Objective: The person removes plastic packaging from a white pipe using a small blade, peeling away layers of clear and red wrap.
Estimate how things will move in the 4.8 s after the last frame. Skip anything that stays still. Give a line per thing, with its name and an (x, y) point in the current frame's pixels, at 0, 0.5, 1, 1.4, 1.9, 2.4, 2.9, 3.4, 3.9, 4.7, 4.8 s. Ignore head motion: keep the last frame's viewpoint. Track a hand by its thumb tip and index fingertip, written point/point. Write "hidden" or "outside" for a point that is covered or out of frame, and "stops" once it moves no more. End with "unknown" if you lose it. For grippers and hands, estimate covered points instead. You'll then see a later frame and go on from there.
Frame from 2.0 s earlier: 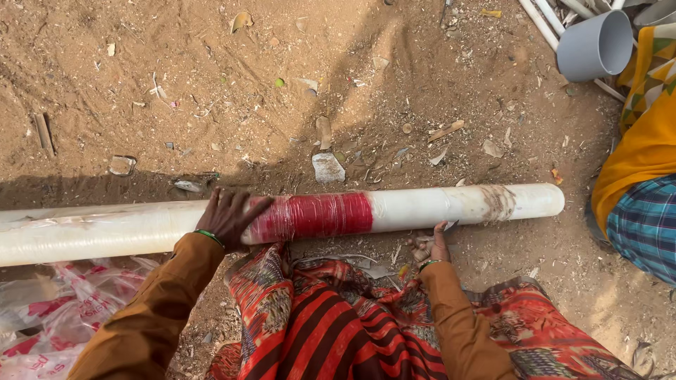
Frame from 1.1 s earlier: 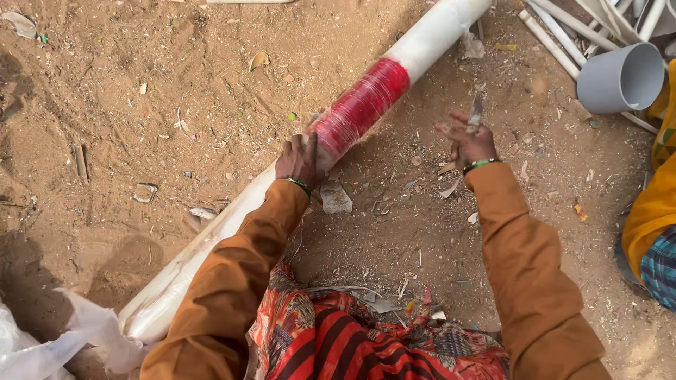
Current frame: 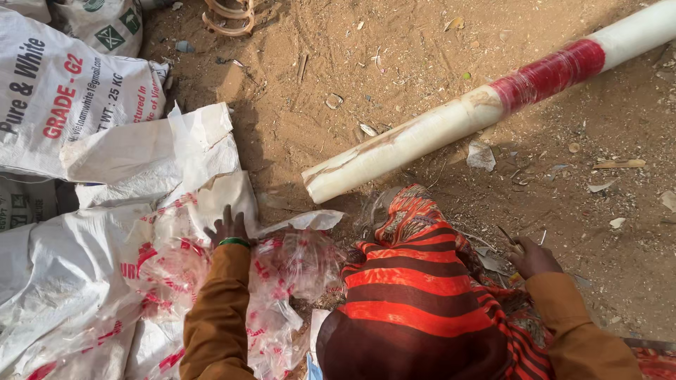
white pipe with red band: (496, 99) (499, 103) (606, 104) (604, 107) (591, 115) (584, 120) (600, 117) (615, 113) (616, 109) (605, 103) (600, 101)
small knife: (511, 242) (500, 254) (485, 202) (517, 196) (491, 196) (484, 186) (494, 200) (506, 216) (442, 215) (495, 213) (506, 200)
stained clear plastic film: hidden hidden hidden hidden hidden hidden (516, 181) (502, 203) (499, 197) (497, 204) (494, 199)
left hand: (258, 243)/(241, 213) (326, 172)/(317, 178) (409, 204)/(405, 213) (407, 209)/(396, 206) (461, 190)/(454, 184) (467, 204)/(468, 198) (466, 189)/(475, 179) (449, 207)/(445, 195) (423, 225)/(429, 219) (430, 200)/(438, 194) (470, 192)/(465, 176)
right hand: (507, 255)/(513, 240) (497, 267)/(503, 254) (481, 203)/(477, 197) (517, 198)/(507, 195) (484, 198)/(489, 201) (468, 184)/(476, 194) (474, 202)/(483, 208) (490, 210)/(493, 216) (433, 215)/(442, 210) (479, 207)/(485, 206) (492, 199)/(501, 204)

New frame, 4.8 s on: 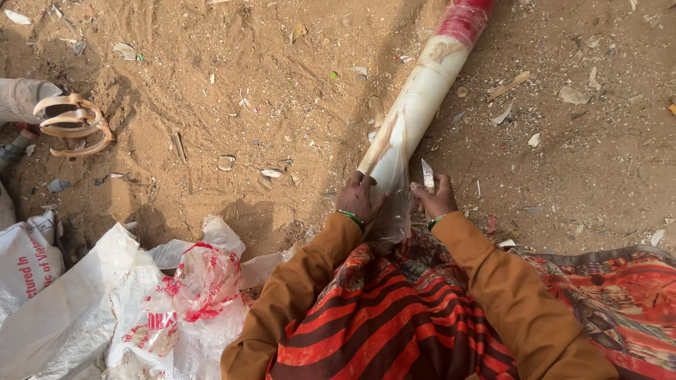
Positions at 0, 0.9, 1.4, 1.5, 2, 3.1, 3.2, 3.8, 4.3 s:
white pipe with red band: (451, 42) (432, 49) (446, 45) (451, 43) (451, 43) (446, 47) (446, 47) (441, 43) (442, 34)
small knife: (428, 178) (487, 92) (438, 91) (440, 86) (419, 93) (444, 128) (423, 128) (430, 138) (431, 139)
stained clear plastic film: (395, 206) (425, 188) (425, 188) (425, 188) (422, 188) (440, 136) (425, 145) (414, 153) (417, 136)
left hand: (384, 196)/(373, 182) (396, 113)/(382, 114) (412, 96)/(408, 99) (414, 95)/(411, 100) (419, 99)/(415, 105) (442, 157)/(438, 156) (432, 162)/(434, 158) (394, 134)/(384, 118) (378, 143)/(381, 126)
right hand: (414, 186)/(426, 183) (492, 101)/(493, 91) (442, 92)/(442, 92) (441, 90)/(442, 87) (424, 93)/(424, 94) (434, 130)/(435, 140) (414, 137)/(417, 140) (421, 155)/(426, 152) (422, 129)/(418, 154)

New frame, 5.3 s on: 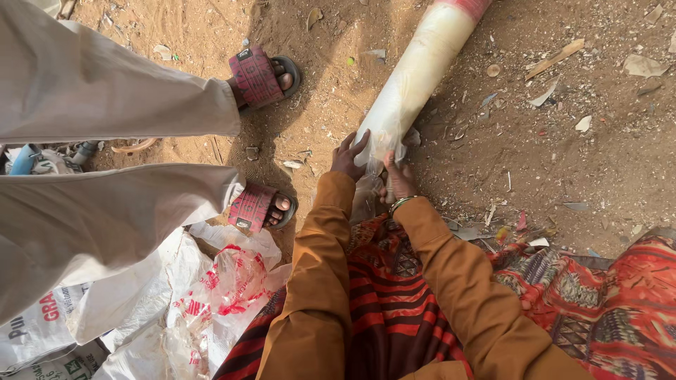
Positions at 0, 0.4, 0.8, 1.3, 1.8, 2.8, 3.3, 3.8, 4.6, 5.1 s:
white pipe with red band: (454, 11) (448, 31) (462, 19) (461, 11) (448, 7) (432, 35) (430, 36) (436, 46) (447, 53) (462, 59)
small knife: hidden hidden (539, 95) (553, 54) (476, 138) (451, 99) (416, 95) (438, 94) (439, 80) (553, 101)
stained clear plastic film: (380, 169) (403, 147) (473, 126) (499, 102) (429, 165) (405, 126) (399, 111) (390, 138) (371, 93) (496, 103)
left hand: (368, 168)/(368, 133) (361, 170)/(355, 146) (360, 165)/(360, 137) (389, 158)/(395, 124) (422, 79)/(432, 71) (401, 90)/(403, 88) (391, 90)/(391, 89) (363, 100)/(368, 101) (318, 33)/(326, 28) (484, 150)/(478, 122)
right hand: (389, 157)/(384, 165) (381, 176)/(384, 177) (506, 115)/(513, 112) (521, 96)/(536, 94) (461, 147)/(461, 152) (447, 100)/(454, 100) (421, 103)/(420, 99) (432, 99)/(432, 96) (420, 107)/(417, 99) (513, 100)/(514, 94)

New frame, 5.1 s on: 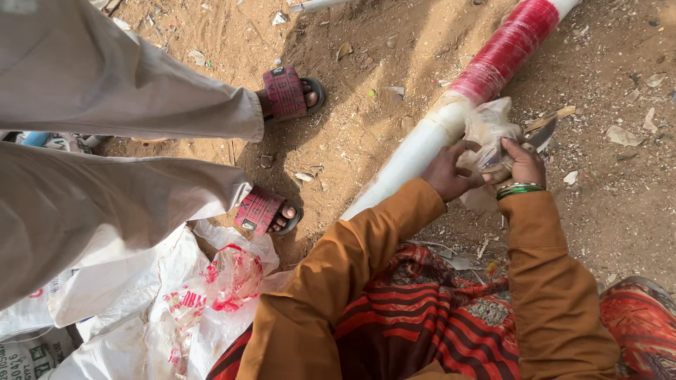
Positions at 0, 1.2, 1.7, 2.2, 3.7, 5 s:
white pipe with red band: (461, 99) (454, 101) (447, 90) (447, 98) (429, 86) (424, 99)
small knife: (534, 141) (433, 175) (364, 186) (351, 214) (461, 214) (481, 109)
stained clear plastic film: (488, 137) (271, 244) stops
crumpled clear plastic film: hidden hidden hidden (354, 255) (399, 190) (438, 116)
left hand: (476, 178)/(472, 153) (322, 255)/(317, 249) (333, 243)/(333, 246) (353, 255)/(356, 249) (371, 170)/(379, 165) (382, 208)/(360, 169)
right hand: (501, 137)/(503, 133) (408, 175)/(442, 152) (353, 203)/(359, 177) (343, 229)/(352, 227) (440, 224)/(455, 224) (449, 108)/(452, 109)

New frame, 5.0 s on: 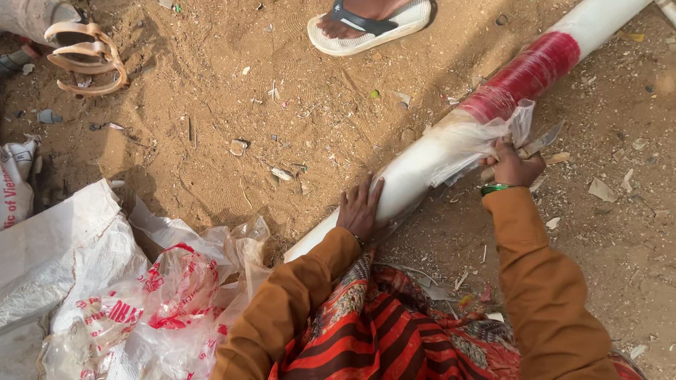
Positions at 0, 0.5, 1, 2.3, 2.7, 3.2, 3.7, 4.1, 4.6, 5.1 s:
white pipe with red band: (468, 120) (483, 120) (473, 114) (471, 121) (465, 122) (465, 106) (462, 106) (467, 111) (461, 107) (461, 107)
small knife: (530, 148) (468, 223) (510, 225) (432, 149) (454, 127) (471, 152) (443, 154) (450, 168) (451, 178) (442, 190)
crumpled clear plastic film: (481, 142) (435, 194) (426, 185) (440, 221) (437, 222) (428, 205) (422, 198) (433, 208) (432, 222) (208, 124)
left hand: (393, 224)/(378, 178) (397, 150)/(393, 159) (416, 132)/(411, 134) (425, 167)/(429, 163) (434, 173)/(431, 171) (423, 151)/(416, 142) (417, 153)/(412, 148) (424, 179)/(414, 164) (418, 206)/(420, 198) (242, 156)/(228, 143)
right hand: (496, 137)/(497, 139) (440, 219)/(448, 212) (495, 233)/(512, 216) (440, 144)/(438, 148) (471, 125)/(462, 126) (476, 161)/(476, 151) (446, 158)/(445, 145) (454, 173)/(455, 163) (457, 185)/(456, 177) (423, 197)/(431, 200)

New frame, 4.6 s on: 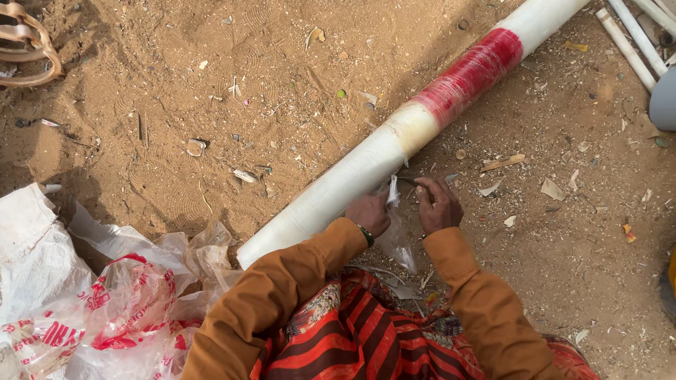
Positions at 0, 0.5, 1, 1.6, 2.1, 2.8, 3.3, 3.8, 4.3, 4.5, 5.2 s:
white pipe with red band: (423, 114) (423, 114) (419, 118) (416, 126) (438, 112) (433, 104) (428, 103) (409, 106) (416, 95) (417, 97) (411, 98)
small knife: (414, 184) (405, 195) (340, 222) (307, 235) (328, 218) (293, 252) (345, 206) (515, 227) (419, 301) (394, 295) (476, 168)
crumpled clear plastic film: (396, 227) (155, 127) (191, 173) stops
clear plastic film strip: hidden hidden hidden hidden (287, 237) (297, 262) (320, 212) (433, 182) (383, 227) (376, 227) (415, 193)
left hand: (383, 211)/(385, 204) (195, 164)/(178, 149) (225, 216)/(214, 204) (267, 261)/(260, 261) (276, 251)/(271, 240) (293, 262)/(267, 251) (293, 262)/(287, 253) (259, 255)/(251, 250) (252, 241)/(234, 244) (302, 184)/(277, 196) (363, 117)/(355, 120)
right hand: (420, 191)/(419, 182) (388, 202)/(395, 205) (322, 235)/(326, 234) (297, 255)/(298, 227) (302, 231)/(310, 227) (296, 267)/(290, 235) (321, 208)/(329, 213) (498, 197)/(483, 214) (389, 293)/(394, 296) (367, 298)/(370, 298) (457, 175)/(481, 166)

